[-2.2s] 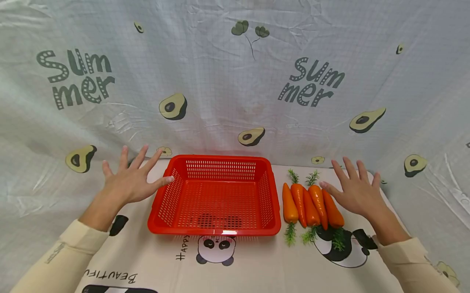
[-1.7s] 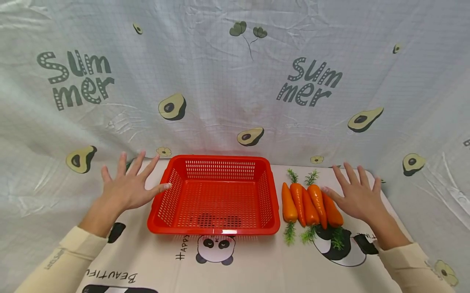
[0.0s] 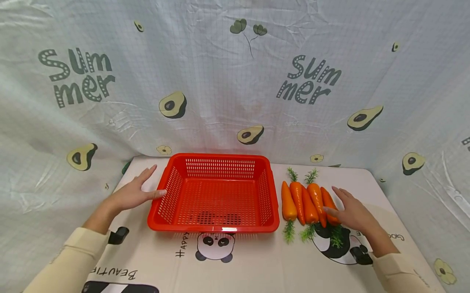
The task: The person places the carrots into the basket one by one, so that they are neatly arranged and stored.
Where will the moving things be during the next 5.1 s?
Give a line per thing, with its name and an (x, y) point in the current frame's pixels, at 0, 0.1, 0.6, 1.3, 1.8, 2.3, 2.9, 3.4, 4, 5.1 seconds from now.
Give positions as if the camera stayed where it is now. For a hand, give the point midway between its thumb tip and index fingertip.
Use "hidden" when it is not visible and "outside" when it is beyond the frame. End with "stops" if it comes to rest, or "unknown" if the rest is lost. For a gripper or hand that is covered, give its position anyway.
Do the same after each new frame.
orange toy carrot: (330, 208) (330, 208) (330, 208) (330, 208) (330, 207) (333, 204) (332, 198) (329, 193) (321, 189) (305, 179)
right hand: (325, 200) (325, 201) (328, 204) (327, 206) (328, 205) (330, 203) (329, 197) (324, 192) (317, 188) (299, 180)

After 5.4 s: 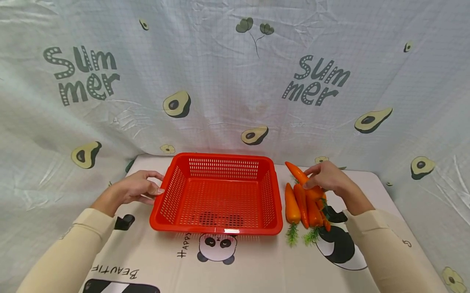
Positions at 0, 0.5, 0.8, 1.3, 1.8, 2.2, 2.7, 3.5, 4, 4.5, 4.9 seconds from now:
orange toy carrot: (305, 181) (294, 178) (284, 175) (275, 175) (269, 176) (260, 175) (253, 174) (238, 174) (231, 173) (227, 173) (226, 172)
right hand: (299, 181) (288, 178) (280, 176) (269, 175) (263, 176) (257, 176) (249, 176) (234, 175) (227, 174) (223, 173) (222, 173)

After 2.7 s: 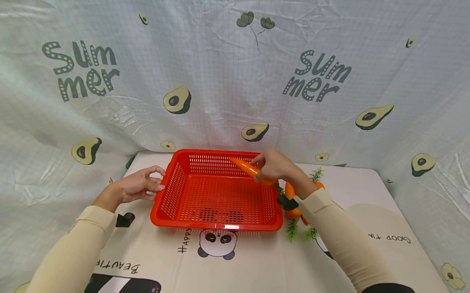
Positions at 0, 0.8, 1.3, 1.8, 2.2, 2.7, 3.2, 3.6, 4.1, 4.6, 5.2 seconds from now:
orange toy carrot: (253, 171) (238, 170) (231, 169) (228, 169) (227, 169) (226, 174) stops
right hand: (250, 173) (235, 172) (228, 170) (223, 170) (223, 170) (224, 174) (224, 177) (226, 172) (235, 162) (255, 160) (280, 164)

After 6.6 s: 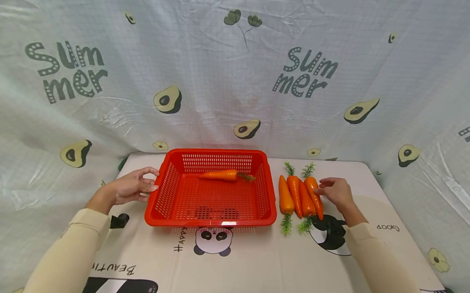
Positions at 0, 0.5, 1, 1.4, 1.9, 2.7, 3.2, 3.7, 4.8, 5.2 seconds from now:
orange toy carrot: (314, 195) (313, 195) (316, 190) (315, 183) (312, 180) (298, 176) (292, 174) (285, 171) (262, 168) (253, 167)
right hand: (314, 186) (311, 192) (311, 187) (311, 180) (307, 174) (293, 171) (287, 169) (278, 168) (256, 166) (248, 164)

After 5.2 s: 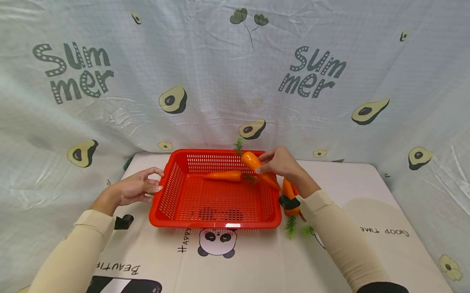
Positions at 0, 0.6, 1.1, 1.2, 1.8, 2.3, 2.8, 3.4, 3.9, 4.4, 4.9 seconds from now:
orange toy carrot: (259, 168) (245, 167) (238, 171) (237, 172) (232, 177) (228, 179) (227, 178) (226, 179) (226, 186) stops
right hand: (253, 165) (241, 165) (231, 169) (229, 170) (226, 174) (222, 177) (221, 177) (219, 179) (221, 179) (223, 172) (235, 164)

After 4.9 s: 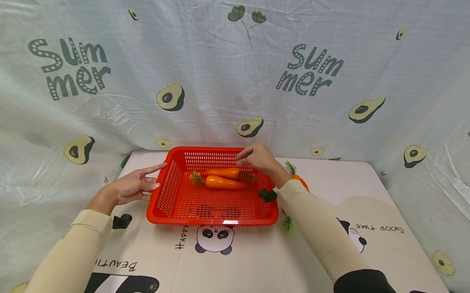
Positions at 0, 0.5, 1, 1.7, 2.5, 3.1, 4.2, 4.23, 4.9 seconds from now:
orange toy carrot: (306, 196) (306, 196) (306, 196) (306, 196) (306, 199) (309, 198) (304, 186) (304, 186) (295, 182)
right hand: (233, 161) (251, 161) (269, 161) (288, 170) (304, 195) (307, 199) (301, 189) (301, 189) (293, 184)

